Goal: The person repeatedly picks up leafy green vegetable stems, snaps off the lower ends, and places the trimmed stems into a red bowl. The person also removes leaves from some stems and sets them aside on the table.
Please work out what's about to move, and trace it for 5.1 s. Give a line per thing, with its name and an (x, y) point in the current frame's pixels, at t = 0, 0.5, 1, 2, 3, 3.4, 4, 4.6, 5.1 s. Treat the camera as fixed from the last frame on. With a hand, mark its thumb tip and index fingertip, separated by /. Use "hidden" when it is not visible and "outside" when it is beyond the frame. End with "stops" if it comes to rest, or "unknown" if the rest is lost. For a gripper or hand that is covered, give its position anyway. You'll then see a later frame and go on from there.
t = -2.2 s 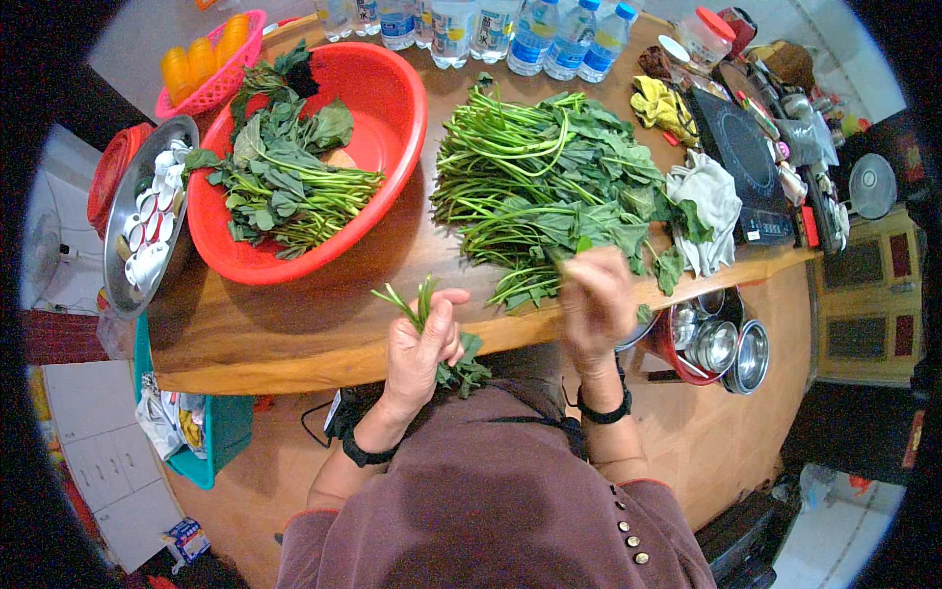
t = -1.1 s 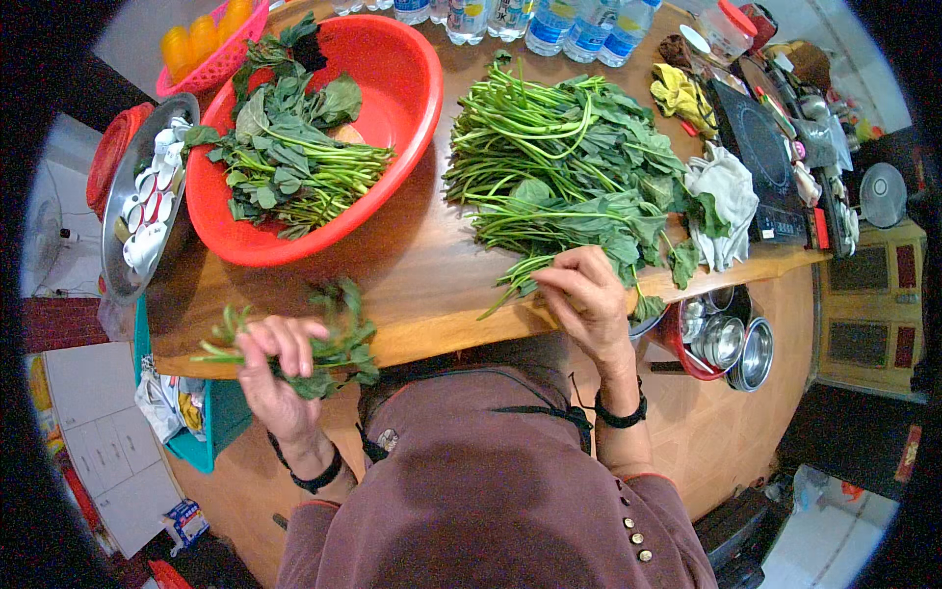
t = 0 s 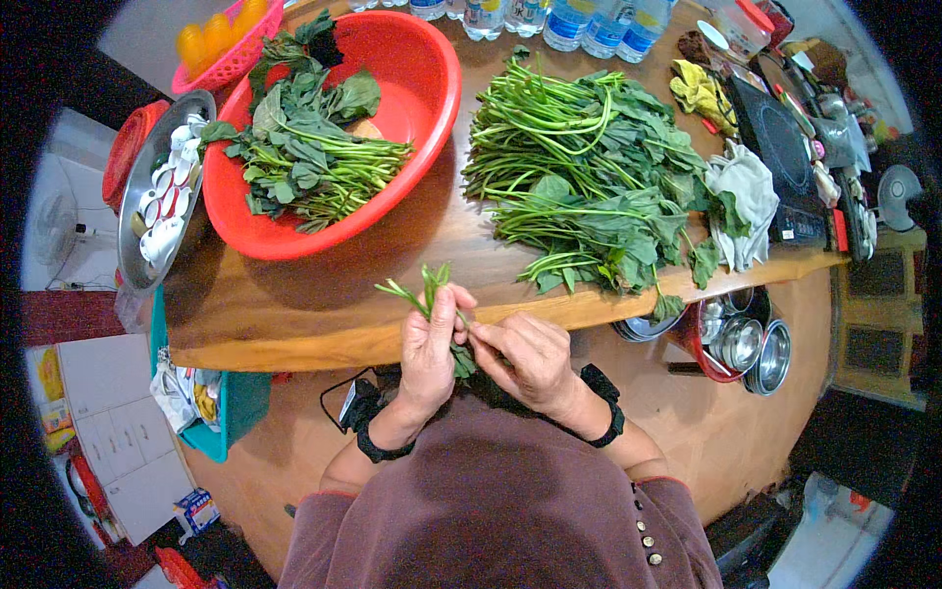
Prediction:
bunch of leafy green stems: (442, 321) (429, 339) (456, 334) (362, 351) (376, 369) (412, 342) (436, 330) (385, 351) (399, 342)
left hand: (440, 289)/(468, 303) (397, 284)/(422, 302) (438, 276)/(469, 282) (262, 298)/(284, 312) (329, 302)/(350, 304) (400, 284)/(422, 292) (416, 276)/(451, 281) (329, 298)/(361, 317) (371, 292)/(396, 309)
right hand: (471, 344)/(477, 333) (575, 223)/(574, 202) (567, 259)/(569, 252) (584, 244)/(581, 231) (553, 217)/(555, 208) (555, 236)/(563, 233) (493, 308)/(493, 298) (540, 232)/(547, 216) (538, 237)/(534, 217)

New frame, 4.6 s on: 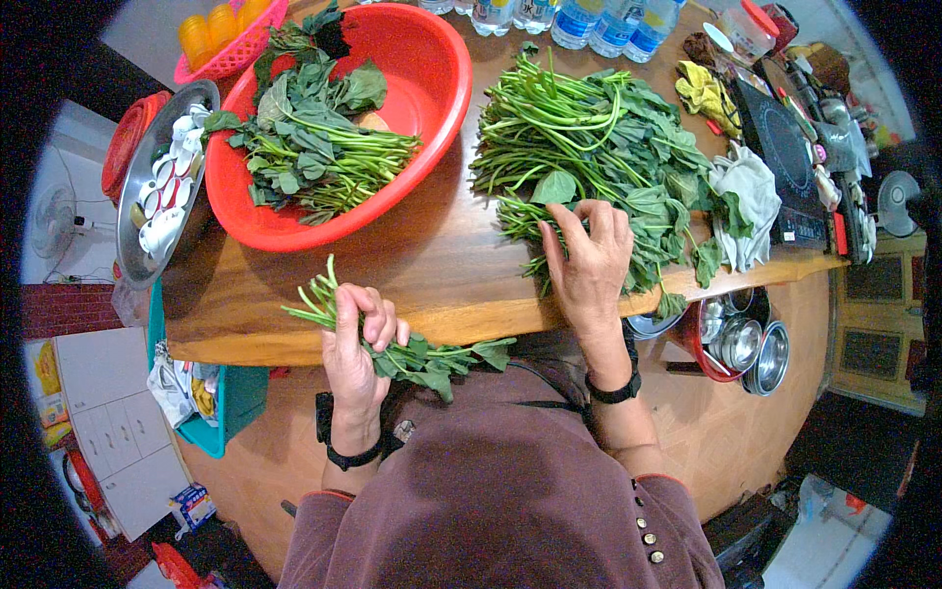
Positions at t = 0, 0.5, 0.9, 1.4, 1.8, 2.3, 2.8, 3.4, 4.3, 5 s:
bunch of leafy green stems: (390, 345) (405, 336) (417, 333) (430, 318) (362, 337) (394, 331) (425, 323) (368, 348) (439, 317) (417, 324)
left hand: (334, 290)/(366, 310) (377, 285)/(402, 303) (399, 285)/(422, 299) (434, 284)/(461, 280) (296, 294)/(326, 306) (371, 288)/(393, 296) (428, 288)/(458, 285) (298, 299)/(328, 317) (457, 275)/(465, 254) (374, 276)/(401, 275)
right hand: (547, 227)/(555, 212) (544, 233)/(541, 213) (564, 227)/(567, 216) (463, 317)/(463, 263) (539, 258)/(541, 242) (534, 249)/(538, 231) (468, 313)/(467, 297) (539, 254)/(542, 239) (502, 275)/(510, 268) (566, 252)/(568, 245)

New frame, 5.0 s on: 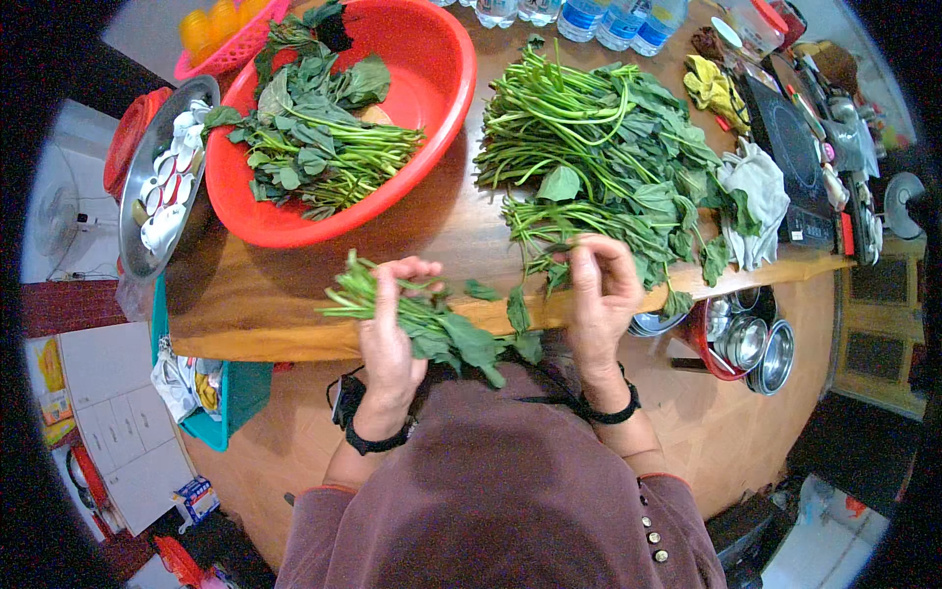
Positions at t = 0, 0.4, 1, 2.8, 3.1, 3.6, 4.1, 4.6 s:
bunch of leafy green stems: (419, 321) (394, 327) (440, 318) (409, 327) (416, 328) (428, 327) (402, 329) (365, 339)
left hand: (376, 272)/(404, 270) (367, 280)/(386, 277) (459, 291)/(485, 281) (379, 280)/(403, 292) (412, 280)/(429, 282) (438, 285)/(452, 288) (369, 284)/(395, 288) (318, 296)/(346, 311)
right hand: (572, 249)/(573, 242) (560, 261)/(554, 259) (480, 311)/(482, 304) (534, 254)/(544, 247) (498, 284)/(503, 273) (492, 291)/(499, 284) (498, 288)/(503, 274) (533, 231)/(532, 212)

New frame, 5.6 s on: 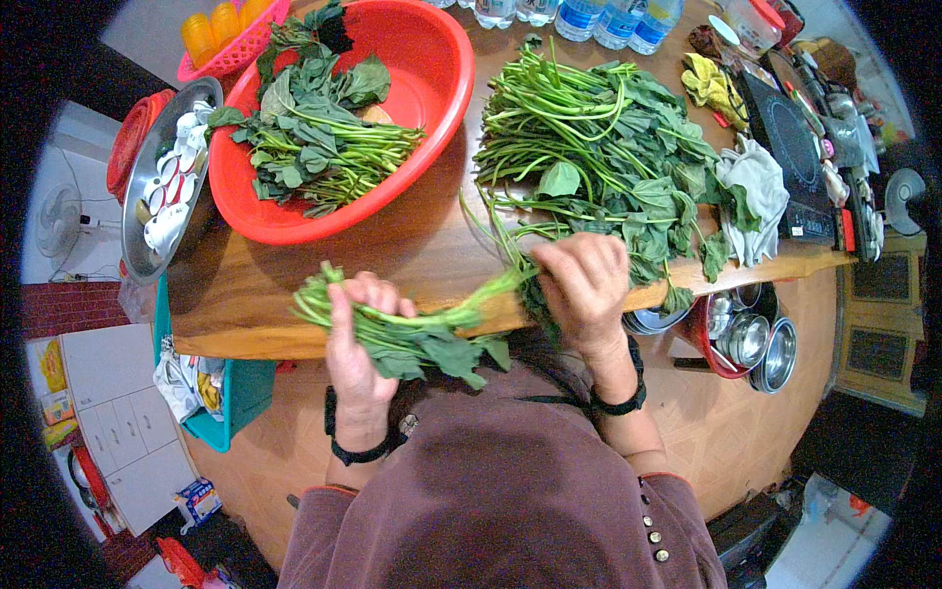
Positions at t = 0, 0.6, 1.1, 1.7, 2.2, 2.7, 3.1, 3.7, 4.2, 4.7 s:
bunch of leafy green stems: (391, 330) (361, 349) (421, 318) (366, 339) (347, 357) (422, 319) (429, 314) (343, 343) (411, 330) (390, 326)
thin leafy green stem: hidden hidden hidden (491, 235) (491, 238) (481, 252) (467, 277) hidden hidden hidden
left hand: (324, 287)/(356, 306) (301, 296)/(322, 287) (414, 272)/(435, 251) (303, 296)/(334, 315) (284, 310)/(307, 321) (403, 265)/(426, 242) (400, 258)/(428, 255) (262, 305)/(278, 294) (398, 281)/(427, 256) (335, 285)/(373, 288)
right hand: (545, 269)/(540, 249) (494, 255)/(496, 236) (497, 256)/(499, 241) (503, 264)/(503, 252) (503, 253)/(506, 238) (497, 268)/(501, 256) (485, 286)/(482, 274) (506, 251)/(516, 236) (480, 297)/(486, 288) (507, 304)/(503, 291)

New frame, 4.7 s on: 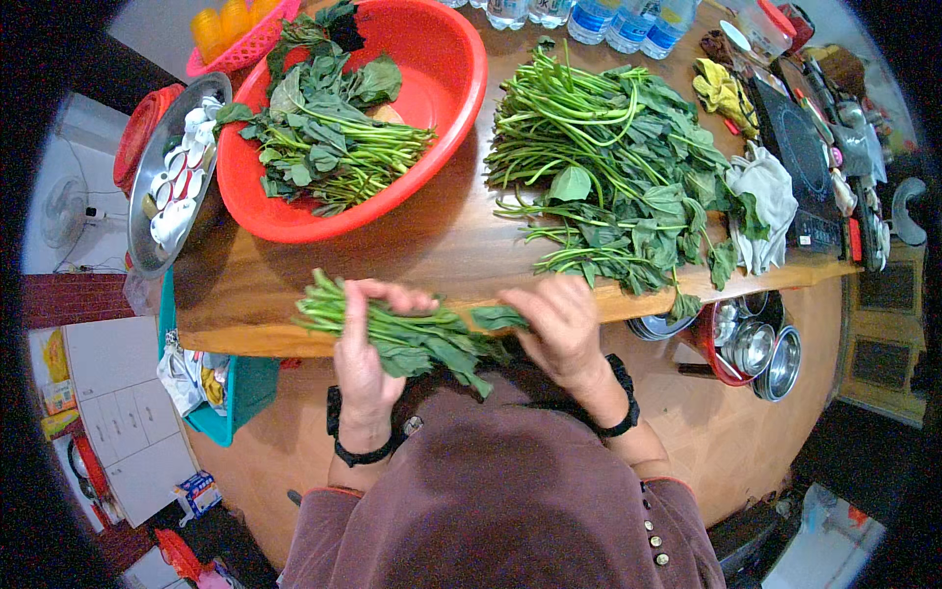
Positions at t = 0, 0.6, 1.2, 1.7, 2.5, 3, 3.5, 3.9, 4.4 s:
bunch of leafy green stems: (397, 327) (377, 339) (444, 318) (364, 330) (437, 332) (434, 329) (375, 345) (390, 338) (442, 320)
left hand: (343, 285)/(381, 289) (323, 290)/(346, 285) (472, 296)/(488, 276) (277, 302)/(312, 312) (445, 294)/(464, 276) (415, 289)/(451, 300) (308, 294)/(333, 305) (357, 287)/(385, 291) (459, 287)/(486, 276)
right hand: (514, 308)/(512, 294) (582, 256)/(586, 244) (496, 315)/(498, 295) (566, 277)/(569, 260) (570, 269)/(577, 258) (522, 307)/(521, 288) (586, 274)/(585, 259) (575, 267)/(578, 255) (496, 306)/(498, 292)

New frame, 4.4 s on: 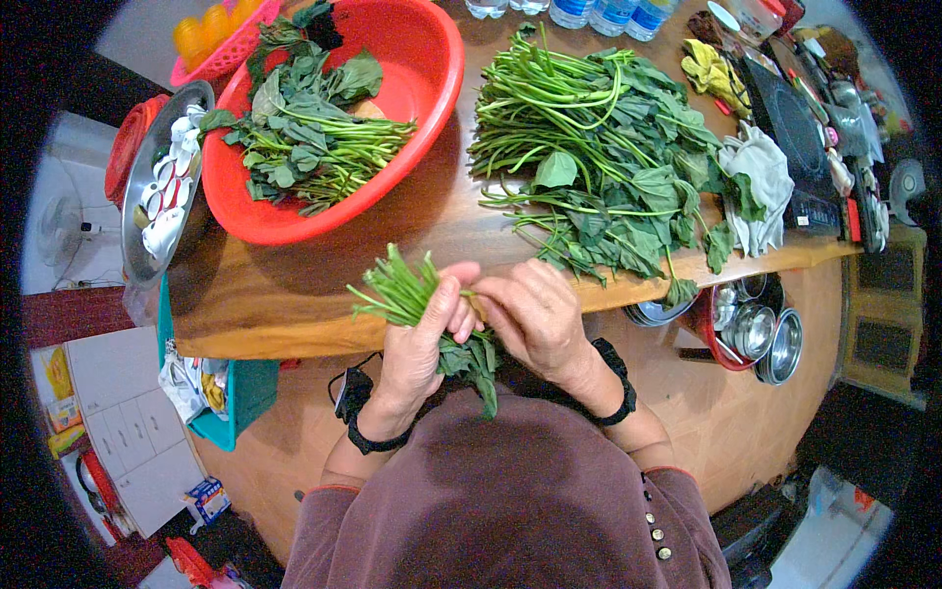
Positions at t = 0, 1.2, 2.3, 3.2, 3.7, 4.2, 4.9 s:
bunch of leafy green stems: (430, 315) (404, 327) (382, 334) (403, 323) (330, 343) (412, 333) (429, 324)
left hand: (445, 280)/(473, 268) (411, 290)/(427, 270) (366, 295)/(394, 307) (378, 285)/(401, 269) (252, 318)/(271, 302) (415, 298)/(432, 275) (440, 291)/(457, 268)
right hand: (485, 298)/(485, 284) (551, 260)/(559, 250) (527, 270)/(526, 257) (486, 269)/(478, 234) (563, 230)/(550, 205) (557, 227)/(547, 206) (504, 278)/(500, 260)

